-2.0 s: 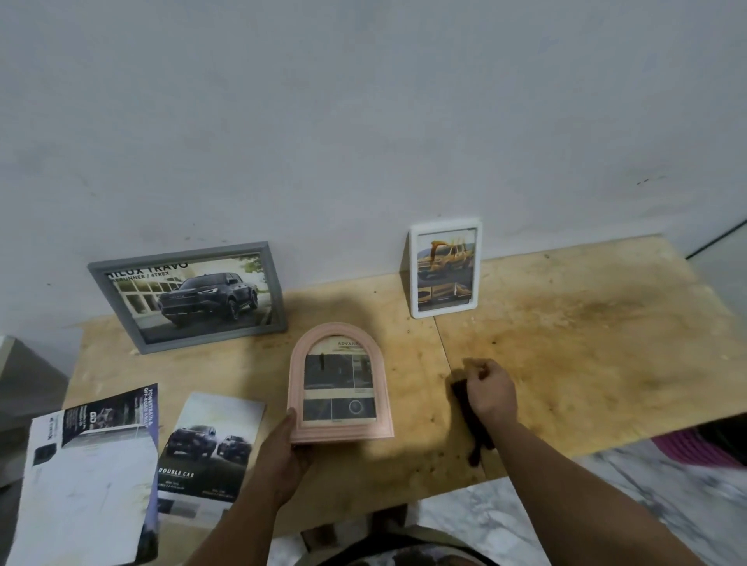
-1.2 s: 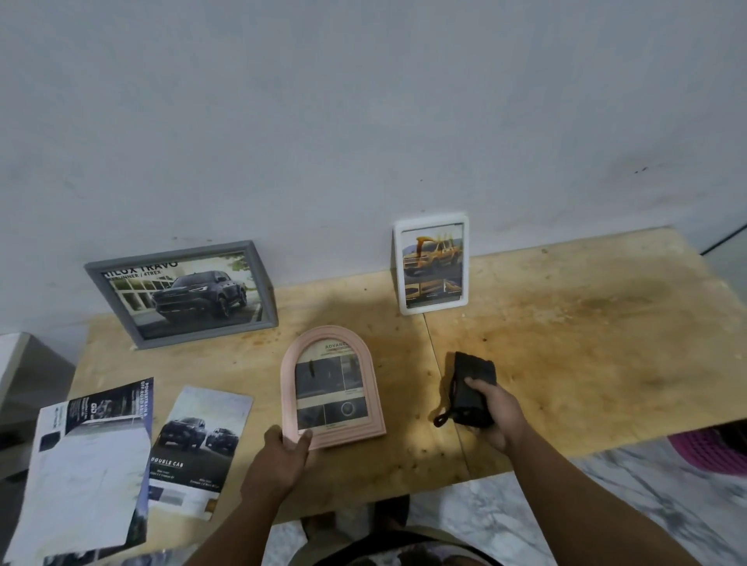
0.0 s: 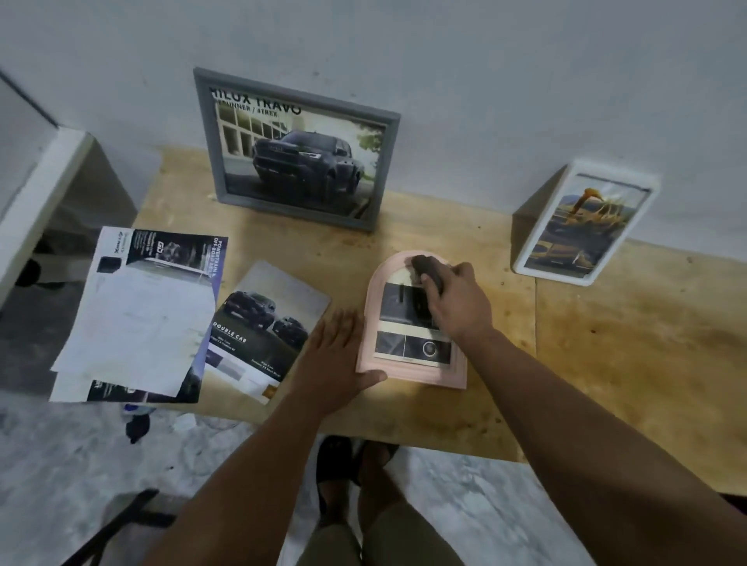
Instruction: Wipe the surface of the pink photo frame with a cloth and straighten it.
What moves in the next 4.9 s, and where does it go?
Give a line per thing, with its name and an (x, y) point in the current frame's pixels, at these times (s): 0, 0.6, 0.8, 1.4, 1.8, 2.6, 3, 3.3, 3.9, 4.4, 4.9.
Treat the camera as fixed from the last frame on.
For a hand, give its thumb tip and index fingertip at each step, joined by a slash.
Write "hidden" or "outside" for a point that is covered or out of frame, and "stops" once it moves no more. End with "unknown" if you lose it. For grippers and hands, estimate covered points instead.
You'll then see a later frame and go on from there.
black folded cloth: (427, 272) (399, 330) (425, 281) (395, 326) (410, 280) (398, 296) (390, 336) (390, 348) (414, 301) (432, 289) (435, 314)
right hand: (427, 276)/(432, 261) (403, 335)/(394, 330) (431, 283)/(426, 282) (398, 351)/(393, 330) (415, 296)/(414, 276) (408, 311)/(403, 293) (396, 352)/(386, 343) (398, 348)/(388, 351) (424, 298)/(416, 296) (443, 290)/(435, 279) (439, 330)/(437, 320)

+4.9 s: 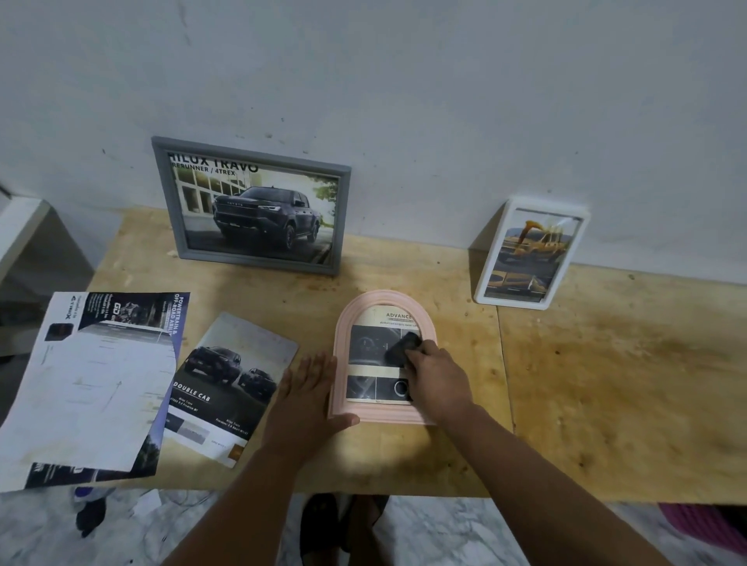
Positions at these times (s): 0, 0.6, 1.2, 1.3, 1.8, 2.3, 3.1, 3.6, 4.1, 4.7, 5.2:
black folded cloth: (404, 350) (401, 331) (397, 373) (399, 384) (422, 371) (425, 338) (407, 321) (361, 350) (387, 339) (358, 386) (406, 327)
right hand: (409, 366)/(407, 356) (415, 340)/(412, 321) (412, 373)/(411, 368) (410, 375)/(404, 381) (421, 375)/(410, 360) (428, 340)/(422, 336) (413, 320)/(408, 312) (359, 364)/(353, 352) (397, 334)/(389, 333) (363, 402)/(351, 400) (411, 346)/(410, 336)

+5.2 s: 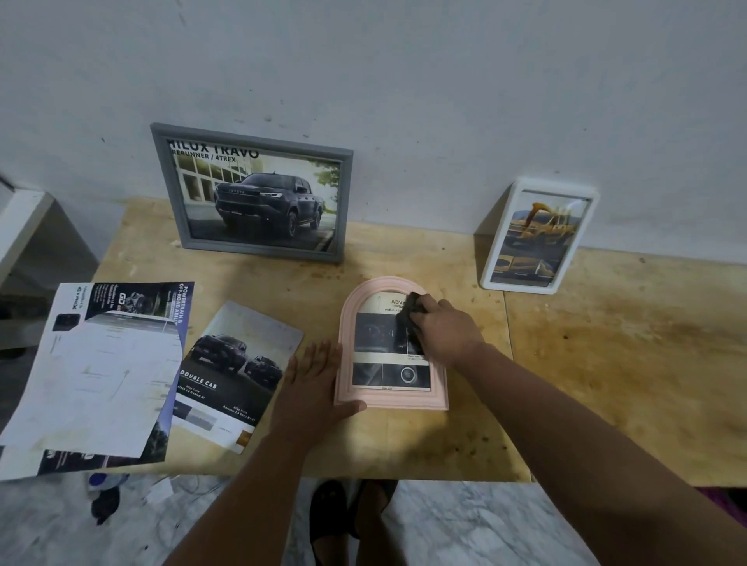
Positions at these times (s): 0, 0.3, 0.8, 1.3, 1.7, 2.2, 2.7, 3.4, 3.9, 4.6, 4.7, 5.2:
pink arched photo frame: (391, 343) (391, 343) (391, 342) (391, 344) (392, 341) (390, 344) (392, 342) (392, 345) (393, 344) (399, 349) (405, 321) (417, 220)
black folded cloth: (412, 313) (415, 348) (384, 379) (410, 303) (368, 328) (404, 313) (368, 351) (496, 367) (510, 375) (517, 371) stops
left hand: (361, 400)/(334, 341) (362, 402)/(335, 341) (362, 401)/(333, 341) (363, 400)/(334, 339) (364, 399)/(334, 341) (364, 399)/(334, 340) (363, 397)/(333, 345) (375, 395)/(333, 341) (375, 396)/(338, 356) (389, 336)/(375, 338) (387, 313)/(381, 311) (396, 232)/(385, 204)
right hand: (417, 332)/(416, 322) (417, 359)/(421, 359) (382, 381)/(388, 388) (417, 299)/(409, 299) (374, 360)/(368, 340) (417, 304)/(407, 291) (377, 370)/(364, 359) (521, 354)/(506, 356) (535, 361)/(542, 348) (433, 352)/(439, 342) (440, 324)/(449, 317) (457, 239)/(472, 216)

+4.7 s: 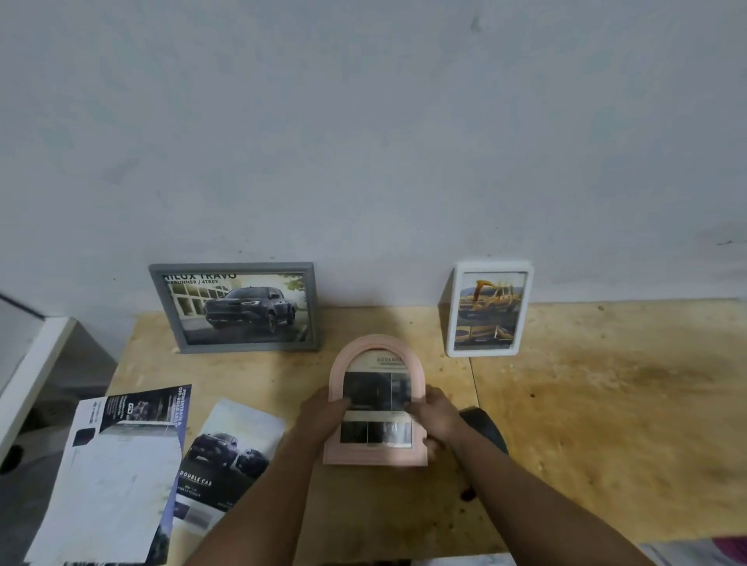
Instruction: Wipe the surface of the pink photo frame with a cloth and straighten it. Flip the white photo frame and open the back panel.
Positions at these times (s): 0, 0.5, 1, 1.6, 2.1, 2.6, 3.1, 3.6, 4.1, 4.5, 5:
pink arched photo frame: (376, 401) (376, 310) stops
white photo frame: (489, 309) (489, 309) (489, 309) (489, 307) (495, 349) (451, 355) (369, 432) (353, 456) stops
brown frame back panel: hidden hidden hidden hidden hidden (449, 350) (369, 430) (353, 454) stops
excavator picture sheet with Safety print on reverse: (489, 310) (489, 310) (489, 310) (489, 308) (496, 348) hidden hidden hidden hidden hidden hidden
left hand: (352, 402)/(350, 397) (352, 330)/(343, 304) (366, 350)/(356, 328) (477, 324)/(475, 307) (471, 336)/(477, 336) (435, 390)/(434, 373) (384, 482)/(385, 464) (361, 538)/(368, 490) (326, 512)/(307, 428) stops
right hand: (402, 405)/(414, 394) (405, 329)/(419, 304) (424, 358)/(431, 341) (529, 307)/(544, 303) (537, 337)/(524, 342) (489, 328)/(457, 351) (420, 409)/(417, 421) (395, 443)/(405, 442) (380, 433)/(398, 413) (379, 424)/(398, 418) (393, 437)/(405, 444)

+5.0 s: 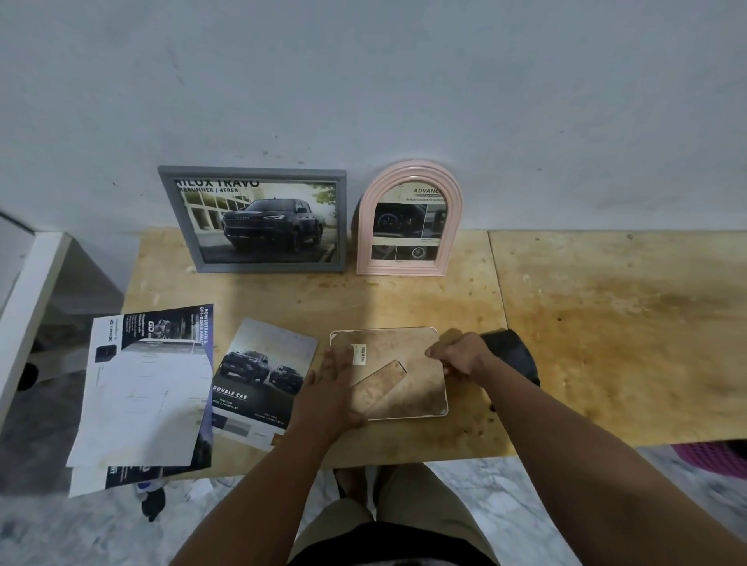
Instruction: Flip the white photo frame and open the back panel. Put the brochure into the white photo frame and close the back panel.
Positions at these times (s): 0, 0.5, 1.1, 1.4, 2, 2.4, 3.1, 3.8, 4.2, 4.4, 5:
brown frame back panel: (388, 372) (388, 373) (395, 373) (407, 371) (504, 317) (530, 307) stops
excavator picture sheet with Safety print on reverse: hidden hidden hidden (395, 372) (395, 372) (395, 372) (391, 374) (395, 373) (387, 349) (355, 327) (183, 372)
left hand: (368, 417)/(346, 341) (367, 418)/(351, 344) (369, 422)/(352, 343) (379, 423)/(349, 345) (379, 407)/(351, 345) (376, 405)/(351, 346) (362, 421)/(349, 350) (364, 423)/(347, 351) (344, 338)/(342, 347) (298, 338)/(305, 339) (143, 429)/(129, 437)
right hand: (427, 355)/(438, 362) (431, 358)/(446, 375) (438, 356)/(447, 370) (457, 354)/(460, 363) (559, 295)/(556, 294) (596, 290)/(609, 282) (417, 370)/(429, 334) (425, 371)/(433, 333) (424, 349)/(429, 312) (390, 325)/(403, 293) (234, 342)/(230, 333)

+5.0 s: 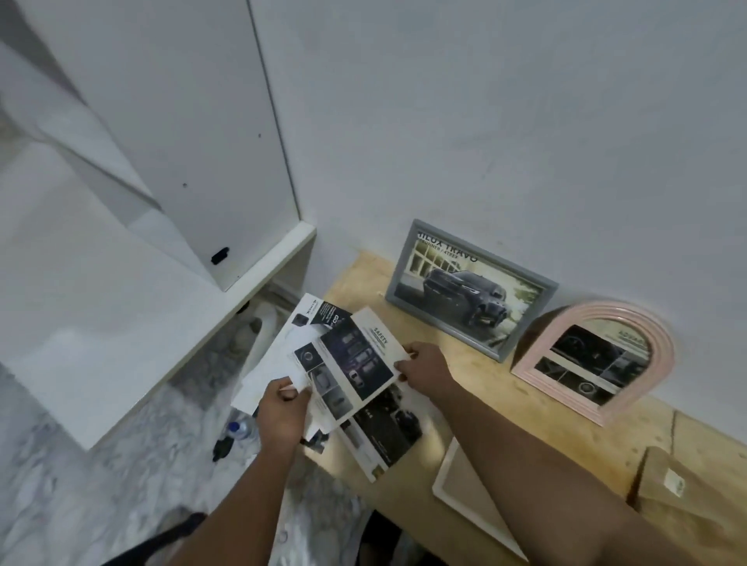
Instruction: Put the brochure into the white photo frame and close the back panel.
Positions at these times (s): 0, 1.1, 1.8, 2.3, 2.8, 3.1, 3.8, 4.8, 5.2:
white photo frame: (479, 496) (479, 496) (479, 496) (479, 496) (489, 485) (486, 484) (476, 478) (477, 471) (482, 472)
brown frame back panel: (694, 508) (694, 508) (694, 508) (694, 508) (694, 508) (694, 508) (705, 523) (717, 523) (634, 483)
excavator picture sheet with Safety print on reverse: (348, 366) (304, 365) stops
Double Cab car brochure: (383, 429) (397, 410) (519, 446) (510, 487) (506, 487) (503, 487) (505, 488) stops
left hand: (309, 392)/(299, 391) (319, 430)/(311, 401) (459, 415)/(462, 411) (459, 456)/(458, 441) (462, 460)/(462, 434) (456, 464)/(461, 439) (487, 470)/(468, 437) (487, 496)/(465, 475) (466, 485)/(455, 468)
right hand: (399, 368)/(398, 359) (439, 395)/(433, 386) (578, 476)/(571, 490) (568, 523)/(563, 525) (571, 527)/(567, 520) (556, 528)/(562, 502) (717, 549)/(732, 546) outside (725, 560)/(712, 540)

